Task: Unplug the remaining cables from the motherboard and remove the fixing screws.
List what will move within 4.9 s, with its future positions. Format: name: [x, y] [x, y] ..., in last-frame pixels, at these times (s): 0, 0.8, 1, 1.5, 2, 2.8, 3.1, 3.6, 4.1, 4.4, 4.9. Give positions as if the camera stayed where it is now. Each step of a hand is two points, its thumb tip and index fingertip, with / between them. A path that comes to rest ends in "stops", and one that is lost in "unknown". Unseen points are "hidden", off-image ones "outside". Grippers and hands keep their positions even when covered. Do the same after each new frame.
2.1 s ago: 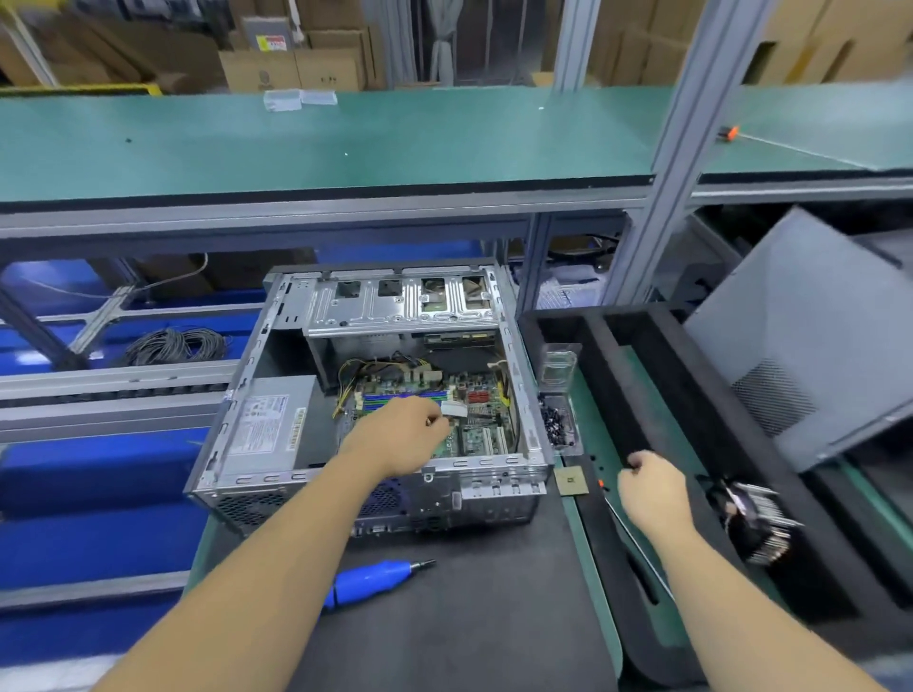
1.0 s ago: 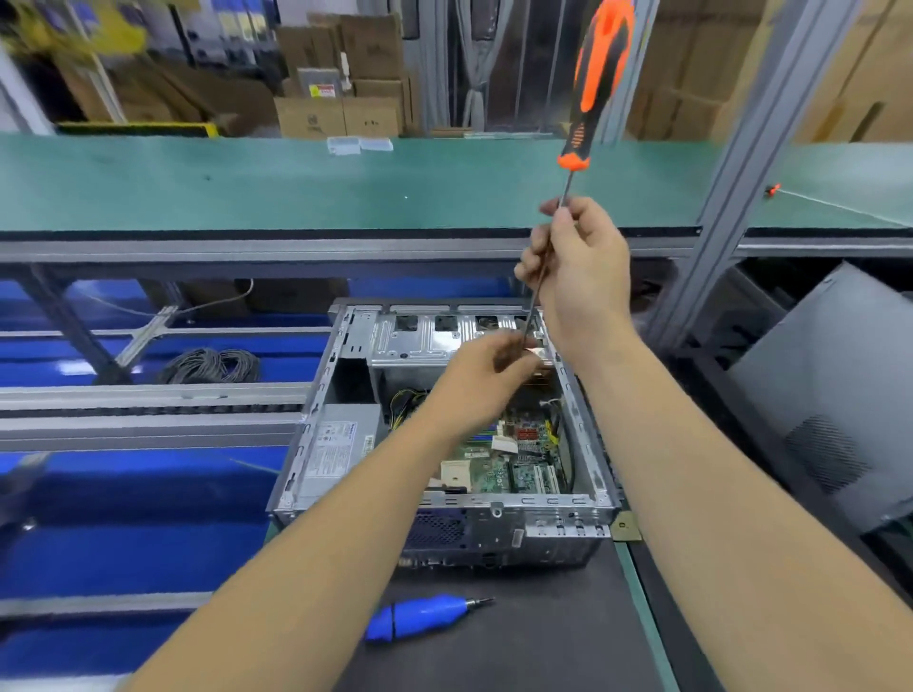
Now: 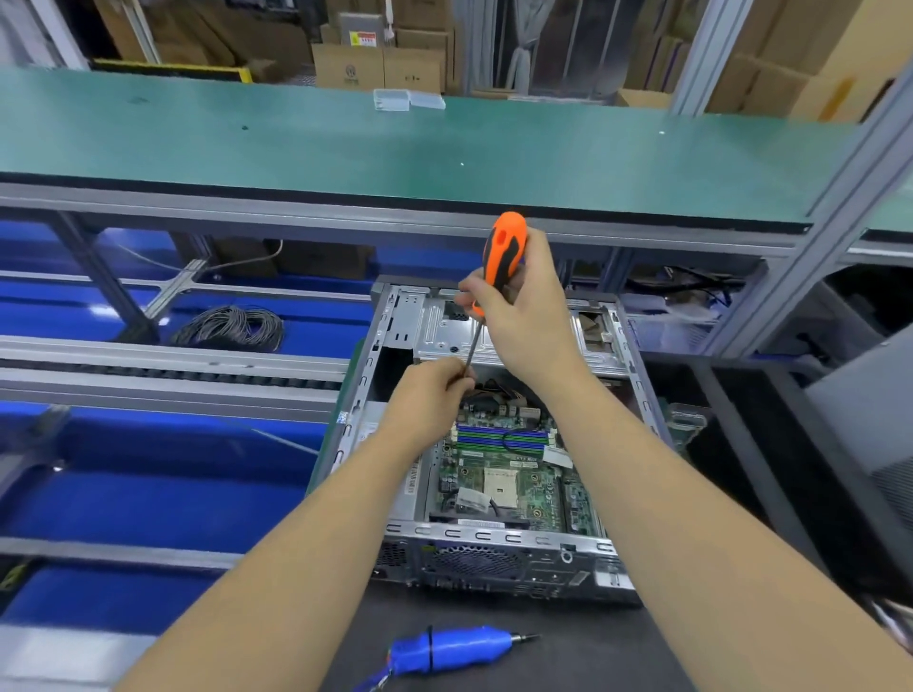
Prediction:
long screwdriver with orange and black handle: [481, 312] [476, 320] [474, 320] [462, 313] [450, 319] [445, 316] [453, 318] stops
left hand: [466, 381]/[469, 389] [467, 383]/[471, 390] [465, 382]/[469, 390] [456, 379]/[468, 382] [444, 358]/[464, 367] [450, 359]/[464, 373] [449, 363]/[465, 370] [455, 366]/[468, 369] [454, 365]/[468, 372] stops
right hand: [474, 284]/[487, 254] [467, 287]/[478, 261] [459, 285]/[479, 256] [426, 221]/[482, 243] [403, 238]/[466, 256] [425, 285]/[456, 260] [415, 269]/[469, 256] [433, 260]/[480, 254] [417, 259]/[467, 258] [435, 255]/[459, 253] [440, 276]/[447, 263]

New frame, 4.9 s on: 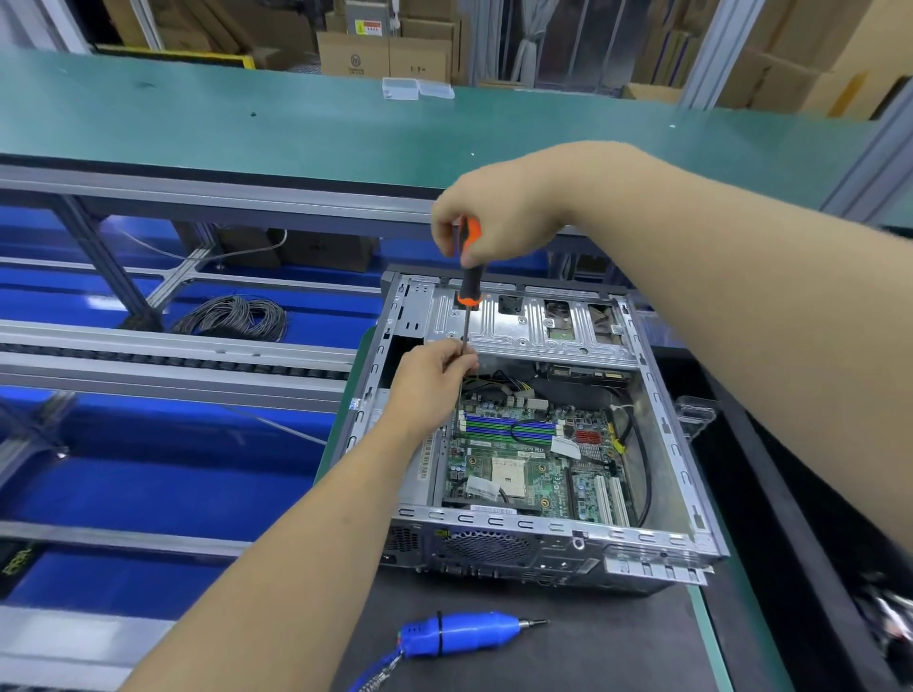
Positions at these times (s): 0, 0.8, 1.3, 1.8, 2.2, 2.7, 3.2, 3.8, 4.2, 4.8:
long screwdriver with orange and black handle: [468, 307] [466, 303] [519, 281] [519, 302] [494, 302] [484, 300] [482, 302] [481, 304] [473, 308] [558, 258]
left hand: [468, 357]/[478, 366] [468, 359]/[473, 370] [454, 411]/[470, 401] [475, 386]/[482, 390] [468, 381]/[475, 386] [466, 376]/[472, 381] [465, 378]/[471, 382] [470, 373]/[480, 372] [478, 374]/[477, 381] [480, 445]/[478, 413]
right hand: [456, 263]/[463, 250] [453, 267]/[454, 238] [500, 215]/[520, 222] [515, 234]/[532, 236] [474, 237]/[498, 234] [464, 243]/[482, 237] [462, 240]/[483, 237] [469, 246]/[480, 240] [449, 266]/[463, 249] [549, 185]/[560, 178]

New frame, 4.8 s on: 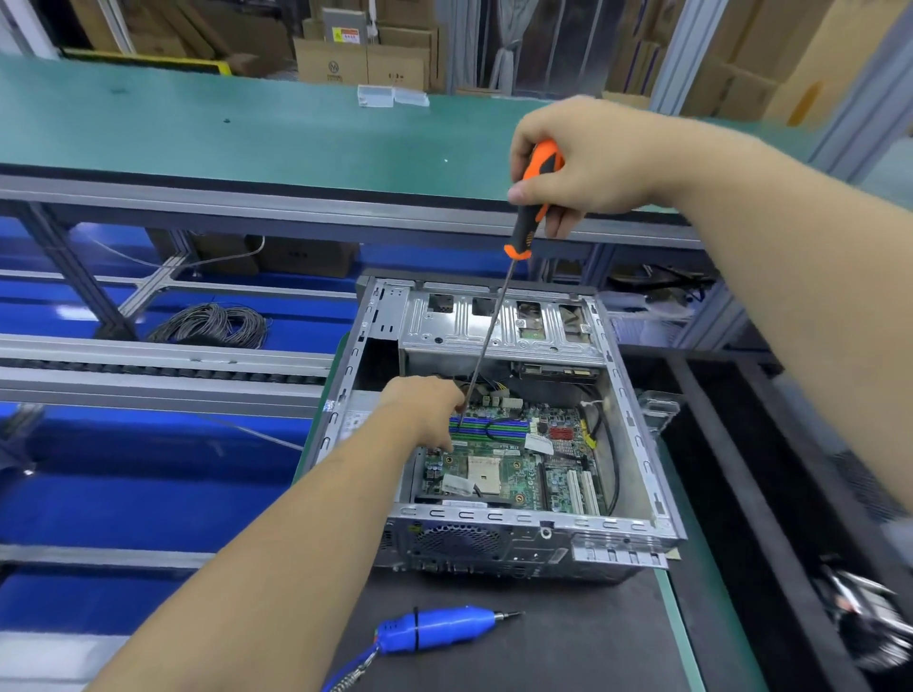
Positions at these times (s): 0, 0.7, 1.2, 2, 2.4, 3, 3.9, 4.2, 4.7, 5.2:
long screwdriver with orange and black handle: [515, 260] [707, 256] [806, 420] [692, 549] hidden hidden hidden hidden hidden hidden
left hand: [455, 444]/[453, 413] [489, 433]/[493, 433] [658, 411]/[668, 405] [667, 476]/[678, 468] [584, 387]/[584, 389] [444, 492]/[446, 494] [448, 486]/[454, 496] [438, 490]/[450, 491] [439, 490]/[451, 489] [440, 459]/[443, 453]
right hand: [509, 191]/[520, 184] [712, 180]/[732, 158] [764, 346]/[777, 349] [703, 489]/[687, 480] [600, 376]/[600, 392] [572, 499]/[580, 503] [547, 497]/[559, 501] [531, 509]/[558, 507] stops

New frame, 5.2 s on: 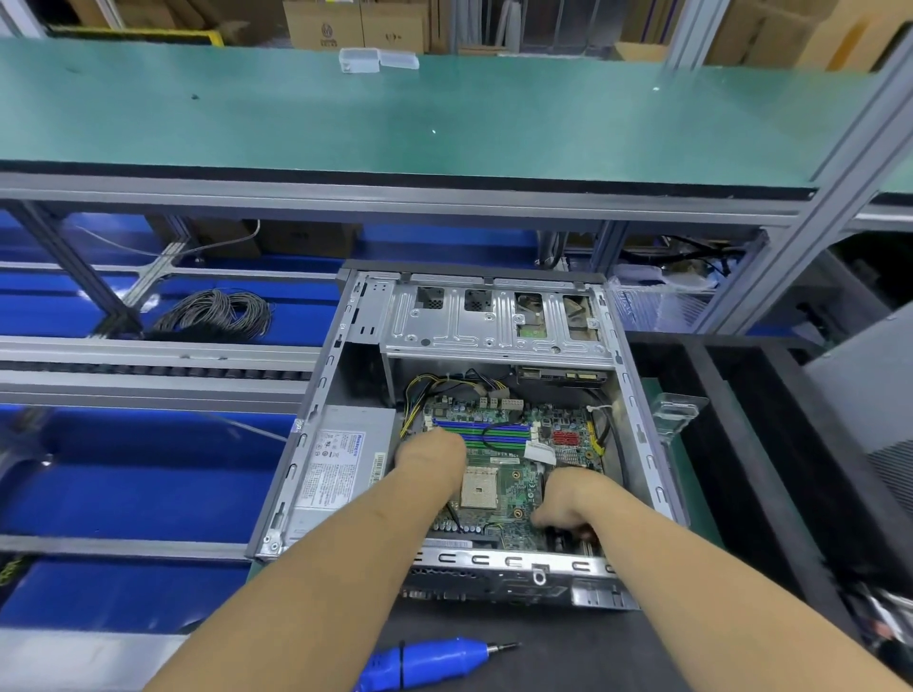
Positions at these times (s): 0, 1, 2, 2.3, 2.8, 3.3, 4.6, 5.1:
green motherboard: [505, 472] [506, 475] [508, 459] [506, 458] [501, 446] [497, 442] [487, 457] [473, 466]
left hand: [431, 468]/[436, 460] [428, 453]/[428, 414] [474, 419]/[434, 382] [476, 431]/[472, 423] [448, 497]/[441, 512] [433, 503]/[438, 494] [428, 476]/[461, 447] [435, 471]/[440, 460]
right hand: [532, 516]/[562, 520] [529, 473]/[572, 487] [524, 548]/[544, 551] [521, 524]/[520, 528] [519, 516]/[528, 512] [508, 513]/[506, 514] [495, 447]/[490, 450] [452, 508]/[467, 487]

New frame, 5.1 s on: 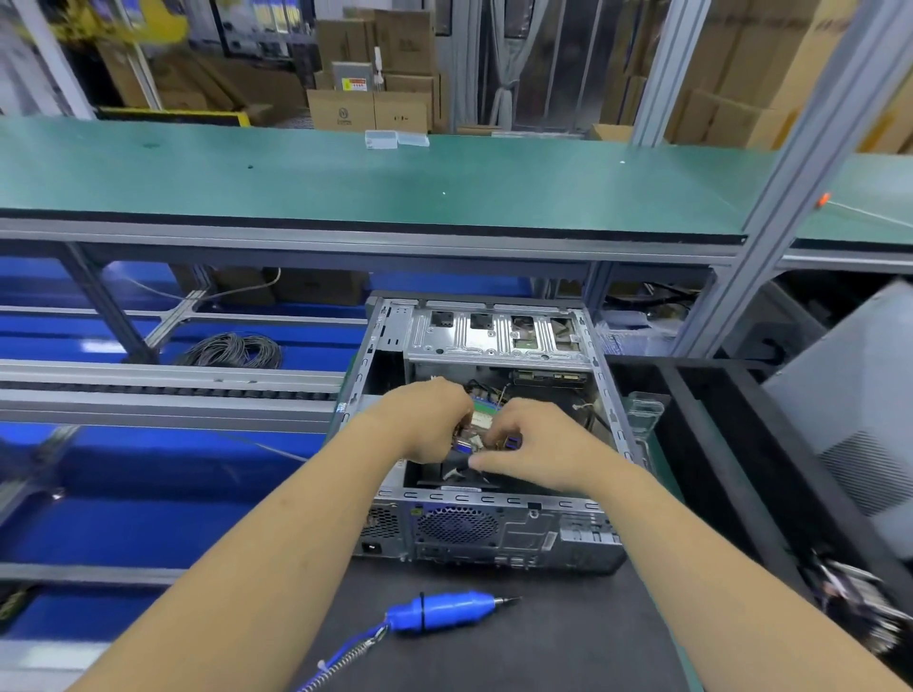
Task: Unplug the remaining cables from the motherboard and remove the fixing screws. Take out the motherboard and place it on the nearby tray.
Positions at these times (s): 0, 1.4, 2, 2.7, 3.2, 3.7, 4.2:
green motherboard: [482, 431] [503, 420] [460, 367] [621, 346] [703, 352] [825, 359] [791, 412]
left hand: [452, 440]/[455, 433] [519, 404]/[493, 391] [389, 310]/[378, 317] [540, 319]/[508, 308] [645, 333]/[601, 294] [720, 367]/[672, 354] [745, 400]/[729, 383]
right hand: [467, 458]/[477, 451] [509, 396]/[545, 429] [521, 326]/[549, 391] [665, 342]/[685, 381] [820, 317]/[808, 337] [870, 316]/outside [806, 373]/[815, 370]

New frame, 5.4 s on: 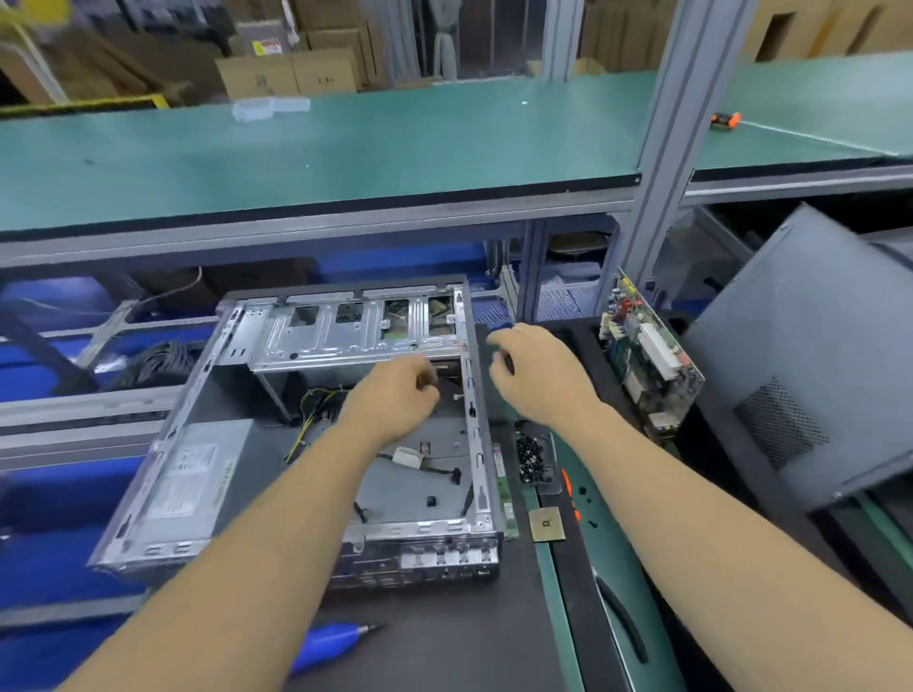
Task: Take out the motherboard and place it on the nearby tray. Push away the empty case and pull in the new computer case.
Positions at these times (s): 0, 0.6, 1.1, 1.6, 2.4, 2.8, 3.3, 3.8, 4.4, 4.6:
long screwdriver with orange and black handle: [576, 514] hidden hidden hidden [575, 497] outside outside outside outside outside
blue electric screwdriver: [322, 643] [322, 643] [351, 624] [378, 606] [379, 672] outside outside outside outside outside
left hand: [428, 390]/[436, 388] [347, 457]/[358, 467] [388, 636]/[377, 621] [370, 626]/[363, 605] [422, 658]/[439, 626] outside outside outside outside outside
right hand: [497, 354]/[492, 352] [383, 461]/[388, 478] [438, 440]/[443, 482] [617, 534]/[614, 532] [589, 543]/[604, 599] outside outside outside outside outside

